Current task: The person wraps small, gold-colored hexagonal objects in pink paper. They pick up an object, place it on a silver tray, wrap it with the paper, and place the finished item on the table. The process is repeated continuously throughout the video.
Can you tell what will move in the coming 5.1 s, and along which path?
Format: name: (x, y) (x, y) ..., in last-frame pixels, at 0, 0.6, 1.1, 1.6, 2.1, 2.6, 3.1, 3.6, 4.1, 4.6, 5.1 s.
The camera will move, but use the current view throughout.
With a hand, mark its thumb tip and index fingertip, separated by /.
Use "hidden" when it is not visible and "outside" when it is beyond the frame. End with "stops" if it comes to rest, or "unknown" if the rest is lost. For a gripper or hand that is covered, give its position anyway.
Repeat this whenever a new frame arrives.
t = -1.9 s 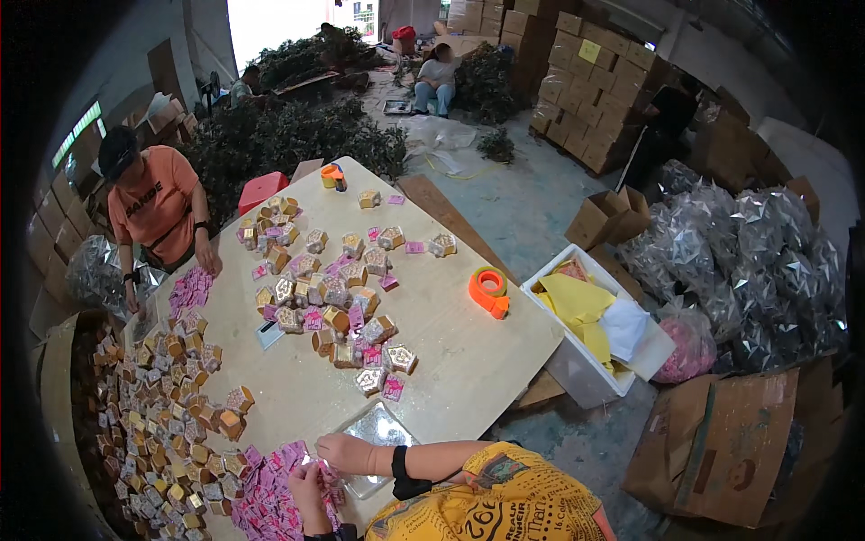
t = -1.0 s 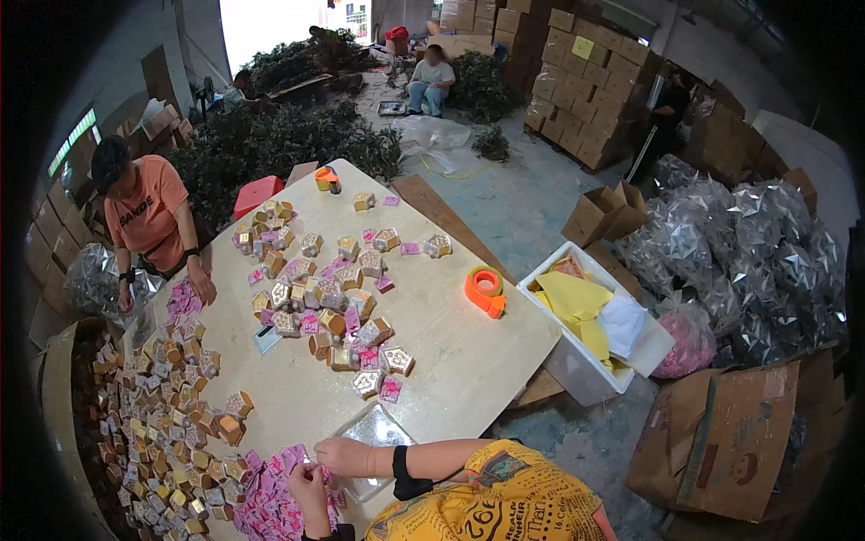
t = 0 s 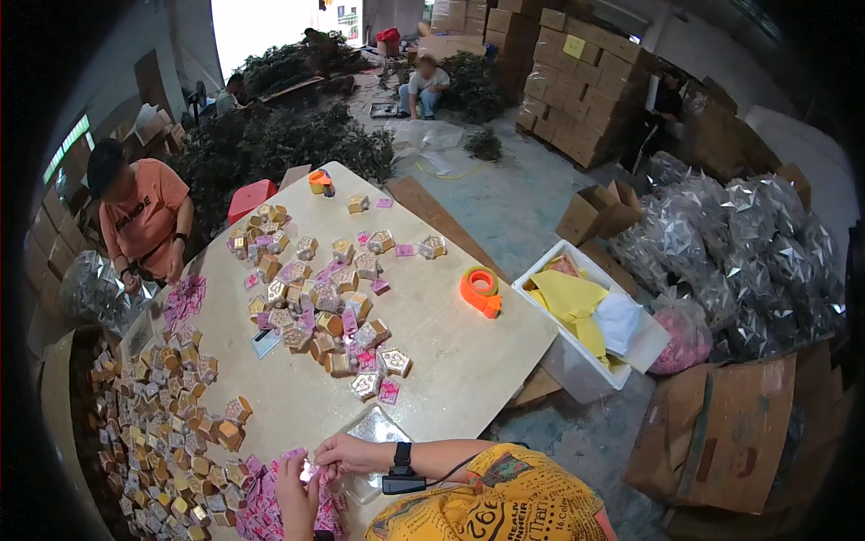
gold house-shaped ornament: (230, 436) (230, 436) (230, 436) (230, 430) (270, 426) (272, 428) (278, 425) (293, 423) (292, 422) (314, 346) (289, 420)
pink paper tag: (318, 471) (348, 477) (341, 449) (324, 410) (299, 394) (303, 398) (308, 390) hidden hidden hidden (272, 400)
left hand: (318, 477)/(311, 464) (337, 483)/(340, 488) (277, 448)/(264, 441) (239, 439)/(228, 438) (260, 435)/(271, 428) (262, 436)/(271, 430) (273, 432)/(283, 429) (281, 427)/(294, 420) (277, 425)/(290, 423) (282, 443)/(268, 432) (295, 476)/(286, 461)
right hand: (318, 460)/(318, 466) (344, 479)/(346, 478) (337, 460)/(342, 457) (322, 434)/(322, 432) (293, 426)/(293, 423) (295, 429)/(300, 425) (304, 426)/(304, 423) (312, 430)/(320, 431) (308, 431)/(314, 428) (307, 358)/(307, 352) (364, 461)/(365, 459)

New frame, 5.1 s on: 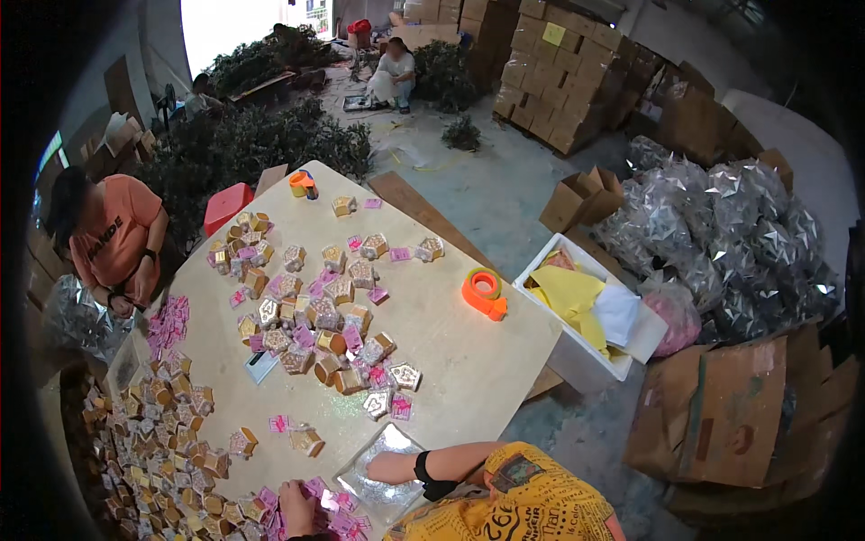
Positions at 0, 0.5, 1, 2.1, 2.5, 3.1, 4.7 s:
pink paper tag: hidden (284, 494) (280, 501) (287, 503) (294, 498) (300, 469) (315, 461)
left hand: (312, 501)/(301, 488) (300, 498)/(275, 484) (295, 504)/(273, 497) (301, 502)/(277, 494) (296, 496)/(286, 488) (280, 464)/(299, 460) (313, 465)/(314, 468)
right hand: (381, 477)/(380, 474) (384, 485)/(383, 483) (385, 485)/(384, 482) (376, 479)/(377, 477) (369, 475)/(370, 473) (344, 462)/(341, 461) (323, 459)/(322, 458)

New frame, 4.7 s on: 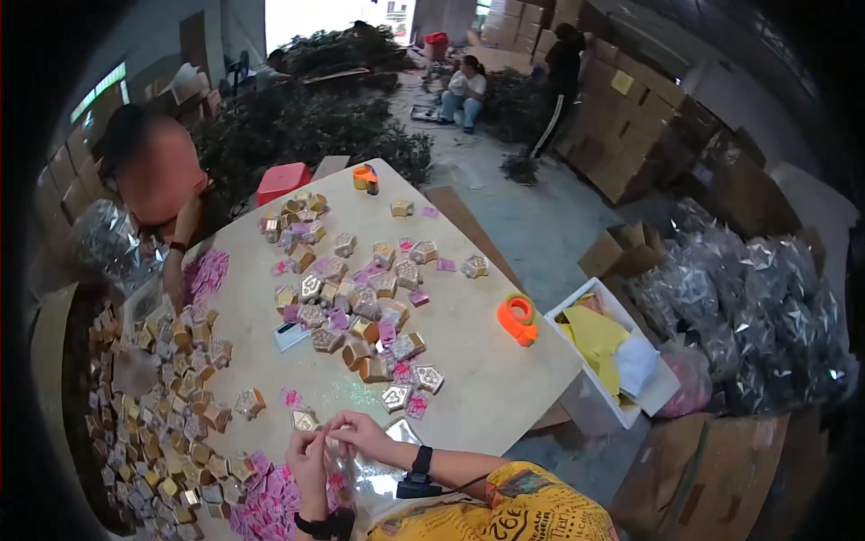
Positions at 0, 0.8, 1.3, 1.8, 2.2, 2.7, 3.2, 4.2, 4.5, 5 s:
gold house-shaped ornament: (250, 403) (250, 403) (250, 403) (250, 403) (262, 401) (263, 409) (304, 387) (313, 401) (314, 402) (317, 413)
pink paper tag: (324, 434) (330, 442) (327, 452) hidden hidden hidden (337, 388) (340, 399) (340, 398) (358, 419)
left hand: (322, 437)/(321, 440) (330, 456)/(330, 441) (328, 457)/(327, 458) (282, 429)/(275, 414) (266, 422)/(253, 396) (270, 413)/(249, 402) (291, 385)/(306, 381) (293, 391)/(316, 393) (295, 394)/(314, 391) (302, 402)/(318, 396)
right hand: (333, 434)/(332, 433) (339, 447)/(340, 450) (339, 456)/(341, 451) (342, 451)/(343, 444) (353, 448)/(355, 442) (354, 444)/(354, 437) (345, 397)/(346, 394) (346, 410)/(349, 405) (347, 411)/(351, 407) (353, 424)/(353, 421)

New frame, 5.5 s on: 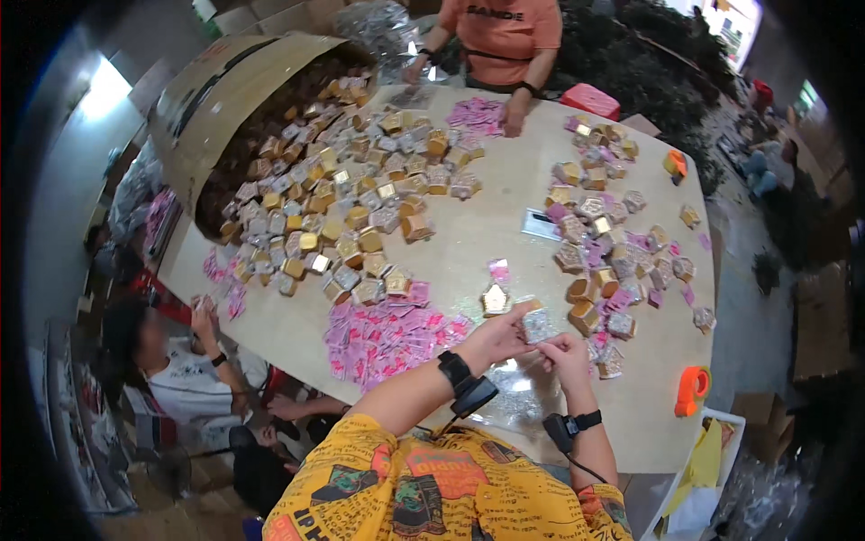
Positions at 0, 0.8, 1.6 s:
gold house-shaped ornament: (537, 323) (609, 261) (609, 261)
left hand: (524, 304)/(541, 319) (512, 292)/(512, 284) (424, 303)/(434, 289)
right hand: (541, 343)/(544, 347) (519, 399)/(520, 389) (502, 395)/(505, 393)

